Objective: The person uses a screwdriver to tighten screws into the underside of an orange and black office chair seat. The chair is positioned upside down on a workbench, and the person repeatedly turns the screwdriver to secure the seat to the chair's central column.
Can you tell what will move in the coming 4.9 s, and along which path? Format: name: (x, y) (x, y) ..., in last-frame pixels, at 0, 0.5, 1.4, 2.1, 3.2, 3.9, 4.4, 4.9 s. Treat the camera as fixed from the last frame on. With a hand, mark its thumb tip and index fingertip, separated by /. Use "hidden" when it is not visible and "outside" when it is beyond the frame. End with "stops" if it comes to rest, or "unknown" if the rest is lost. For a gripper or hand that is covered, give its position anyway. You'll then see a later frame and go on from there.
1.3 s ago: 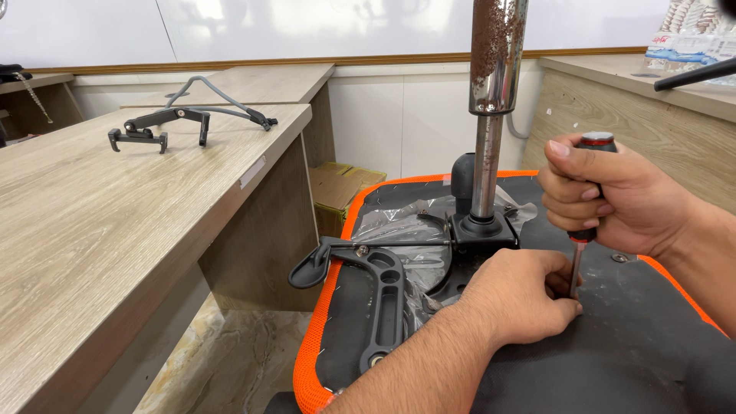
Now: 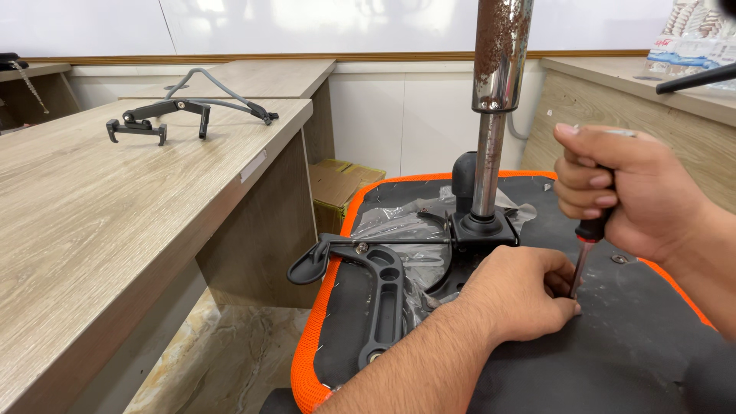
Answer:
black and red screwdriver: (593, 219) (600, 217) (608, 215) (610, 215) (601, 213) (606, 214) (621, 218) (608, 216)
left hand: (573, 312)/(568, 286) (577, 314)/(576, 285) (574, 312)/(573, 284) (573, 310)/(570, 284) (571, 308)/(565, 281) (581, 309)/(577, 280) (588, 316)/(587, 289) (586, 317)/(587, 290)
right hand: (567, 126)/(604, 165) (570, 141)/(609, 164) (590, 135)/(625, 168) (597, 136)/(625, 167) (584, 137)/(615, 166) (580, 134)/(617, 167) (606, 130)/(623, 156) (579, 128)/(610, 162)

